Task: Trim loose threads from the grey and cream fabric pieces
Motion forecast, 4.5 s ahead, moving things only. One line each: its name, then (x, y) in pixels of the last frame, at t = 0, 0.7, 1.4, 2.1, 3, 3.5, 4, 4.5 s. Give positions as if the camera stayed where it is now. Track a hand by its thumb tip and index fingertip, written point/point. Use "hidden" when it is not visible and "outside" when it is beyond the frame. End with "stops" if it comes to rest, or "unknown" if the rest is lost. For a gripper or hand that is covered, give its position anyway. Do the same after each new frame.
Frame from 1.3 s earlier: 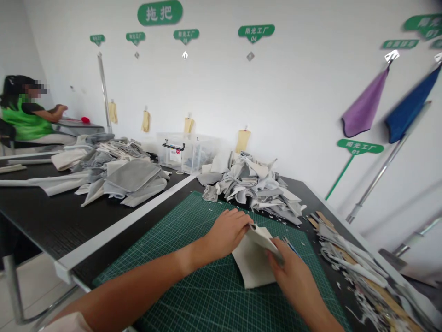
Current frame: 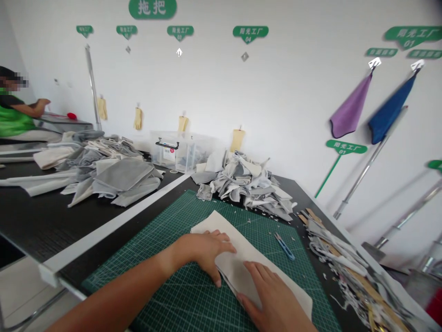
cream fabric piece: (250, 266) (259, 278) (267, 217) (225, 285) (227, 278) stops
blue thread snips: (285, 246) (285, 246) (285, 246) (285, 246) (272, 228) (220, 204) stops
left hand: (219, 289)/(236, 251) (227, 237)/(228, 242) (220, 158)/(216, 160) (203, 222)/(202, 215) unknown
right hand: (245, 296)/(243, 268) (286, 266)/(279, 265) (370, 200)/(356, 196) (290, 242)/(292, 241) (268, 229)/(268, 228) (224, 202)/(220, 211) (225, 205)/(223, 211) (222, 206)/(222, 213)

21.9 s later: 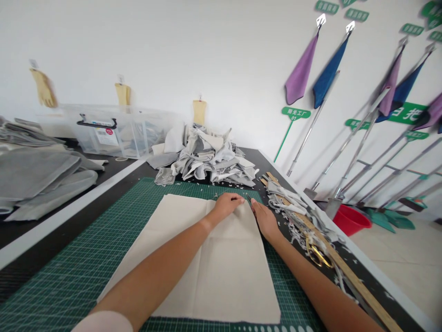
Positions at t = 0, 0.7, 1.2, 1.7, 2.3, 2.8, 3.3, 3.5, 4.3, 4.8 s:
cream fabric piece: (202, 255) (202, 254) (196, 234) (222, 174) (210, 249) (197, 266) (200, 264) stops
blue thread snips: (251, 203) (255, 205) (253, 212) (298, 183) (283, 174) (254, 199) (252, 200) (253, 201) (245, 201) (245, 202)
left hand: (243, 200)/(244, 201) (244, 203)/(244, 201) (228, 169)/(230, 166) (203, 102)/(202, 99) (179, 164)/(181, 158) (219, 194)/(222, 189) (236, 204)/(236, 203) (238, 205)/(238, 202) (239, 200)/(239, 199) (238, 200)/(239, 199)
right hand: (254, 201)/(252, 213) (251, 204)/(251, 210) (248, 219)/(259, 224) (282, 187)/(288, 197) (270, 174)/(284, 186) (247, 200)/(246, 203) (248, 203)/(246, 204) (250, 201)/(248, 205) (247, 201)/(251, 213) (246, 202)/(250, 213)

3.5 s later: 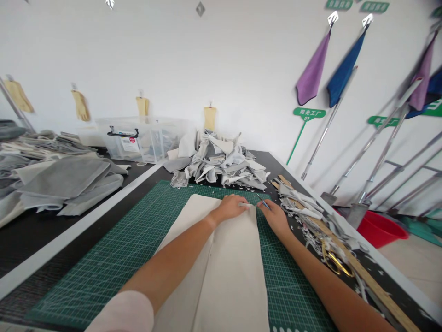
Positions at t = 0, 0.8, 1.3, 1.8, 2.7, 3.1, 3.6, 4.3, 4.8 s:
blue thread snips: (264, 204) (255, 203) stops
right hand: (261, 203)/(259, 208) (258, 203)/(261, 215) stops

